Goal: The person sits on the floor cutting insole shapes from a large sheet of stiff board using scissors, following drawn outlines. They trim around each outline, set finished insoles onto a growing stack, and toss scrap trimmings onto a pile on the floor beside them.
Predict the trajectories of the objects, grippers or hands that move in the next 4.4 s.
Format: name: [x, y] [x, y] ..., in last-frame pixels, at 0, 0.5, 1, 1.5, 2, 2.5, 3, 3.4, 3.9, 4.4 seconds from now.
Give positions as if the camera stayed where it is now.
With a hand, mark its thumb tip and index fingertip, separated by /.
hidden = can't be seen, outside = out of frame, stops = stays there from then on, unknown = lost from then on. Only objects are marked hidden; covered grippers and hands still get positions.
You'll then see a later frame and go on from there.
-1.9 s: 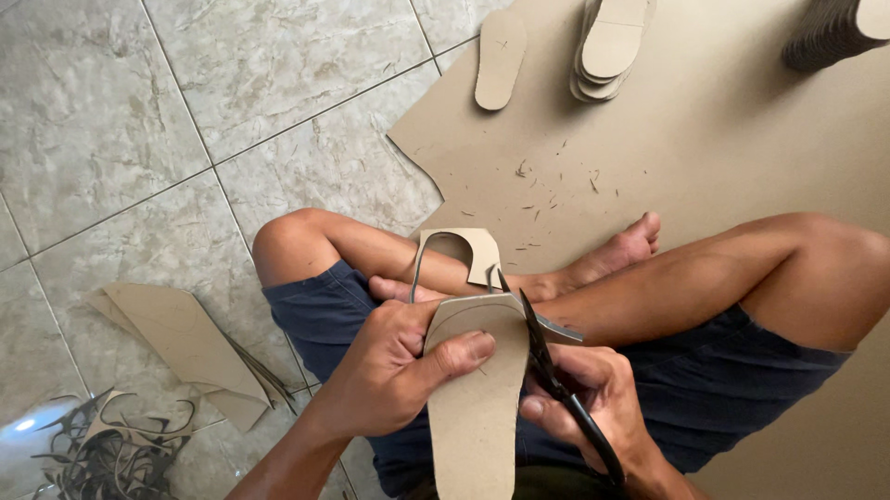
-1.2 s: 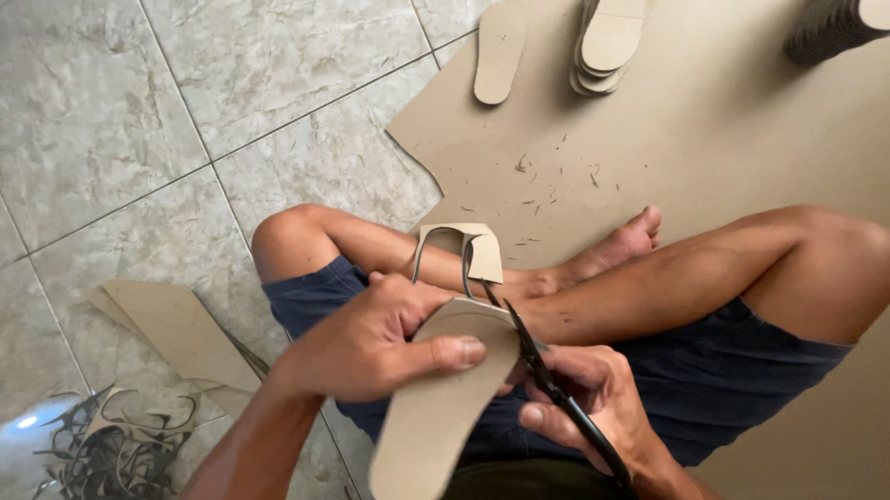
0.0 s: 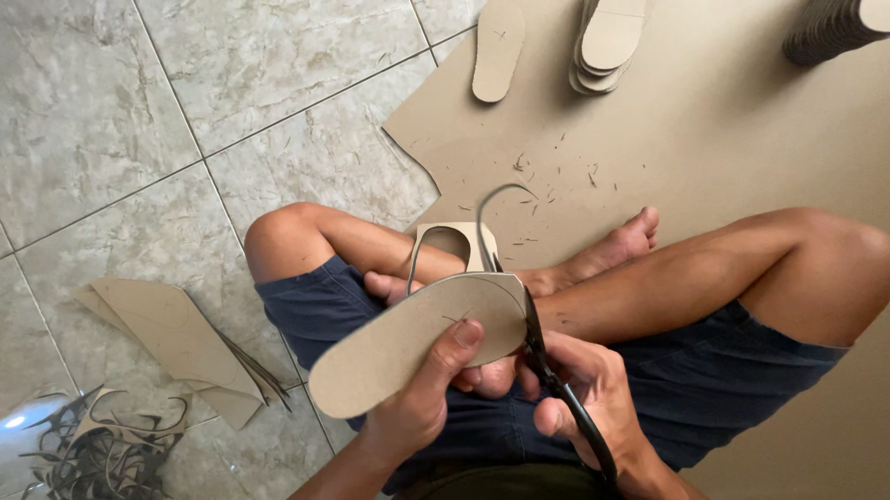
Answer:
black scissors: [548, 378] [548, 375] [543, 379] [542, 382] [546, 385] [578, 366] [572, 297] [569, 284] [571, 332] [598, 326]
tan insole with dark underside: [417, 340] [410, 333] [407, 335] [413, 327] [417, 322] [469, 359] [530, 296] [506, 279] [440, 280] [447, 296]
curved board trimming: [487, 222] [479, 225] [516, 227] [494, 231] [476, 261] [538, 247] stops
left hand: [469, 324]/[491, 335] [464, 329]/[478, 325] [466, 348]/[484, 346] [454, 350]/[462, 337] [439, 350]/[465, 338] [478, 377]/[502, 334] [528, 325]/[533, 297] [499, 301]/[503, 279] [436, 319]/[466, 307] [429, 317]/[442, 311]
right hand: [548, 422]/[512, 362] [544, 425]/[522, 383] [547, 432]/[520, 387] [551, 450]/[531, 397] [545, 452]/[550, 412] [551, 402]/[544, 380] [558, 312]/[521, 326] [557, 302]/[532, 315] [568, 381]/[549, 357] [580, 368]/[570, 358]

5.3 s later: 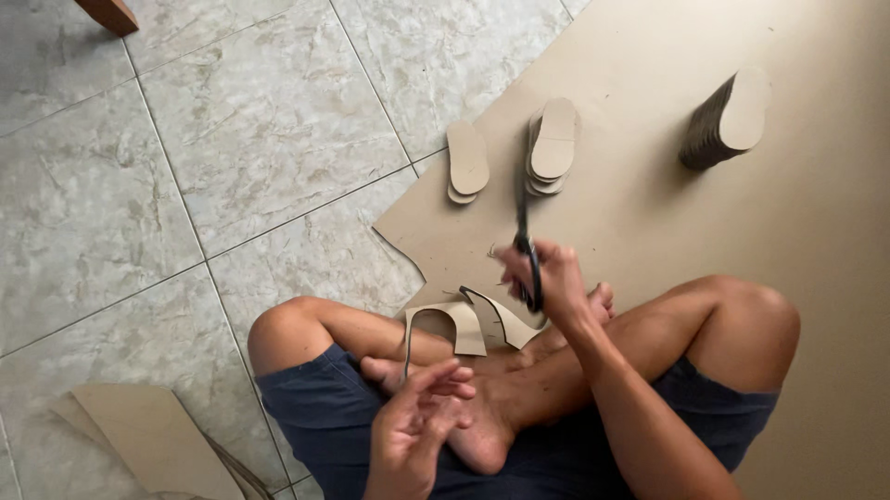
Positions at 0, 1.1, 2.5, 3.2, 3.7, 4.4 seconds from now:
black scissors: [524, 243] [490, 285] [469, 314] [462, 358] [518, 400] [508, 410]
tan insole board marked with a cross: [156, 451] [156, 451] [138, 468] [224, 355] [396, 320] [399, 336]
curved board trimming: [509, 324] [465, 283] hidden hidden hidden hidden
left hand: [452, 403]/[453, 364] [471, 320]/[457, 287] [205, 457]/[145, 495] [282, 380]/[264, 363] [439, 354]/[448, 349] [442, 370]/[447, 375]
right hand: [501, 247]/[505, 264] [479, 315]/[472, 304] [459, 346]/[470, 322] [459, 373]/[469, 383] [519, 442]/[495, 400] [492, 455]/[495, 414]

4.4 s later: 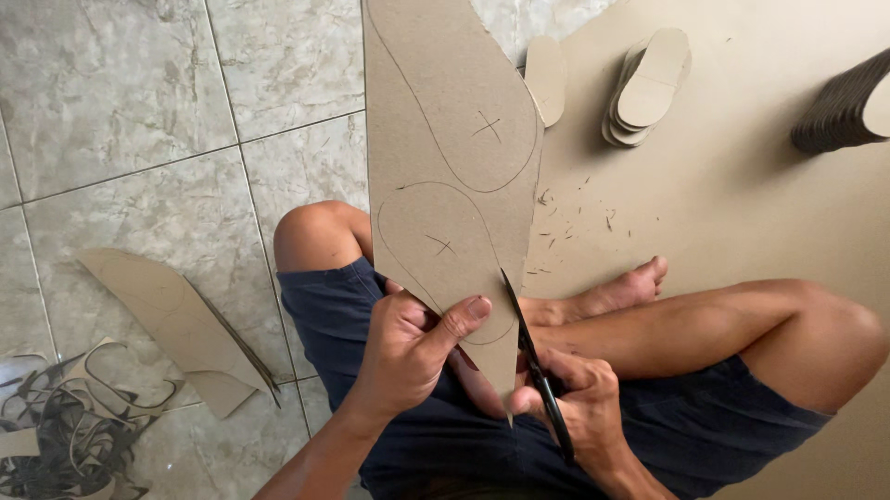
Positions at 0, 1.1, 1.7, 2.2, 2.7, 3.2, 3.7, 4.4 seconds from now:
black scissors: [534, 364] [550, 399] [554, 399] [550, 386] [545, 391] [543, 380] [548, 387] [571, 395]
tan insole board marked with a cross: [445, 261] [466, 325] [479, 343] [492, 359] [488, 369] [479, 379] [473, 389] [467, 401]
left hand: [481, 308]/[483, 314] [472, 325]/[475, 324] [469, 314]/[481, 308] [481, 323]/[495, 320] [472, 324]/[484, 312] [477, 332]/[489, 317] [480, 341]/[495, 325] [487, 352]/[509, 341]
right hand: [509, 403]/[517, 363] [522, 407]/[540, 399] [522, 405]/[534, 398] [516, 397]/[513, 357] [524, 397]/[517, 377] [523, 407]/[521, 382] [524, 410]/[519, 383] [549, 426]/[563, 408]

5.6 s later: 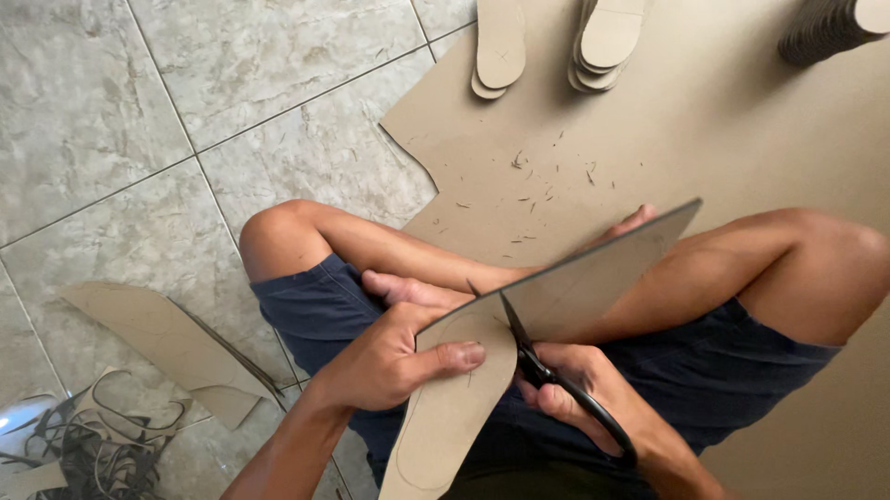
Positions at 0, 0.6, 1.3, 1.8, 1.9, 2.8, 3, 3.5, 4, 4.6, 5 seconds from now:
black scissors: [534, 367] [566, 306] [536, 328] [534, 340] [535, 342] [534, 352] [535, 354] [533, 364] [533, 365] [540, 364] [533, 367]
tan insole board marked with a cross: [453, 400] [478, 380] [429, 304] [429, 331] [429, 332] [415, 340] [413, 339] [400, 335] [404, 320] [416, 280] [420, 285]
pointed board piece with insole outline: [598, 275] [531, 254] stops
left hand: [474, 354]/[494, 342] [477, 333]/[501, 342] [459, 304]/[466, 274] [476, 307]/[462, 269] [477, 311]/[459, 270] [464, 319]/[476, 297] [465, 322]/[481, 308] [456, 330]/[476, 329] [453, 335]/[477, 340] [412, 277]/[425, 292] [411, 282]/[421, 303]
right hand: [545, 396]/[529, 396] [537, 351]/[532, 350] [530, 375]/[501, 311] [517, 382]/[500, 324] [519, 385]/[502, 329] [522, 395]/[511, 356] [528, 397]/[511, 357] [526, 413]/[501, 355] [543, 418]/[510, 365] [536, 413]/[512, 371] [538, 427]/[510, 378]

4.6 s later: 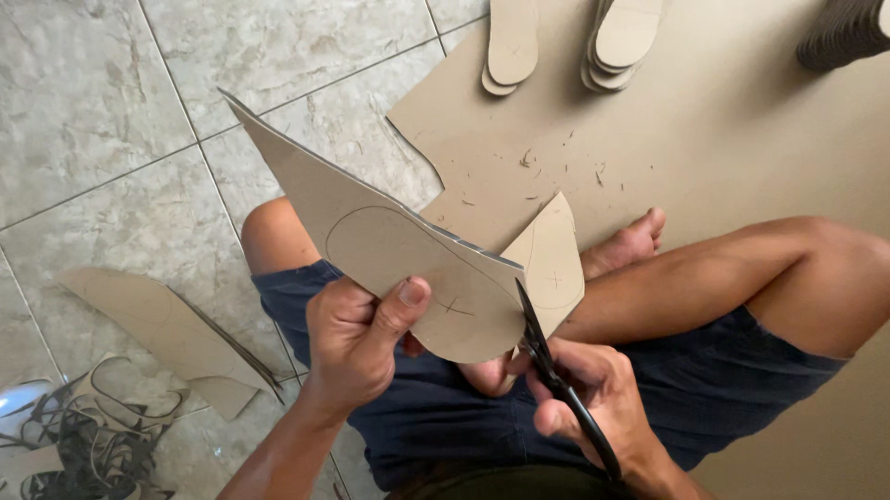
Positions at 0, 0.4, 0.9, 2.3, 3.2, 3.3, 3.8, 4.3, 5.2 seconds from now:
black scissors: [548, 372] [541, 374] [542, 375] [558, 392] [554, 390] [557, 392] [550, 386] [549, 388] [551, 361]
tan insole board marked with a cross: [426, 283] [430, 289] [445, 299] [488, 367] [509, 401] [513, 409] [497, 419] [470, 420] [431, 335]
left hand: [422, 280]/[434, 295] [421, 286]/[430, 307] [438, 293]/[444, 311] [473, 327]/[481, 327] [494, 342]/[511, 346] [499, 349]/[515, 356] [498, 359]/[507, 374] [492, 365]/[507, 377] [487, 304]/[469, 274]
right hand: [544, 423]/[518, 376] [546, 439]/[516, 384] [534, 431]/[531, 395] [518, 406]/[532, 381] [511, 404]/[511, 366] [515, 402]/[513, 358] [526, 402]/[519, 374] [524, 407]/[523, 387] [523, 391]/[527, 359]

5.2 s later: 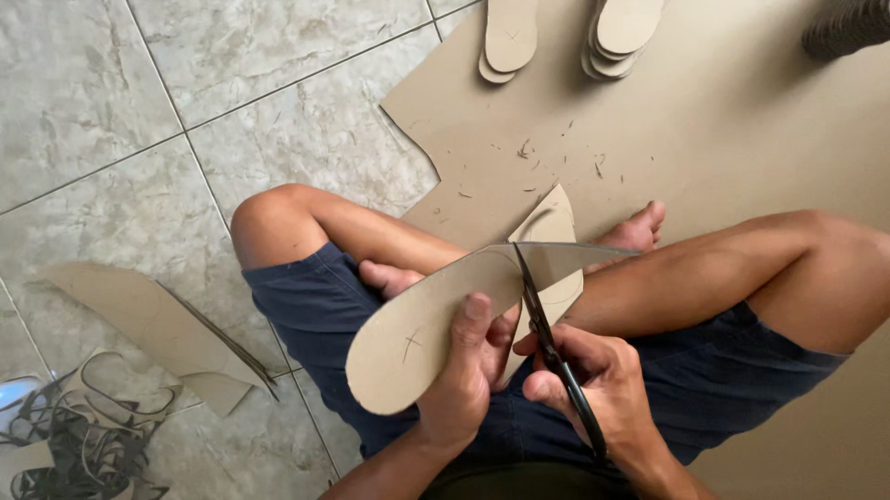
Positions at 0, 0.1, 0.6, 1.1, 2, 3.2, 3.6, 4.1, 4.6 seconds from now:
black scissors: [552, 356] [554, 352] [556, 362] [555, 357] [553, 373] [549, 386] [549, 387] [571, 366] [599, 335]
tan insole board marked with a cross: [431, 331] [433, 336] [427, 349] [435, 356] [419, 354] [397, 316] [395, 314] [467, 347] [520, 322]
thin curved board trimming: hidden hidden [565, 296] [558, 294] [489, 295] [464, 287] [461, 291] [540, 237] [590, 173]
left hand: [488, 298]/[469, 268] [482, 299]/[482, 286] [484, 320]/[495, 320] [487, 322]/[503, 337] [478, 337]/[491, 342] [456, 349]/[478, 342] [448, 353]/[470, 348] [466, 308]/[471, 271] [506, 339]/[521, 314]
right hand: [523, 386]/[527, 353] [527, 383]/[525, 347] [540, 401]/[527, 359] [544, 393]/[519, 339] [549, 417]/[519, 345] [556, 448]/[529, 399] [546, 453]/[539, 409] [554, 414]/[533, 375] [548, 362]/[550, 343]

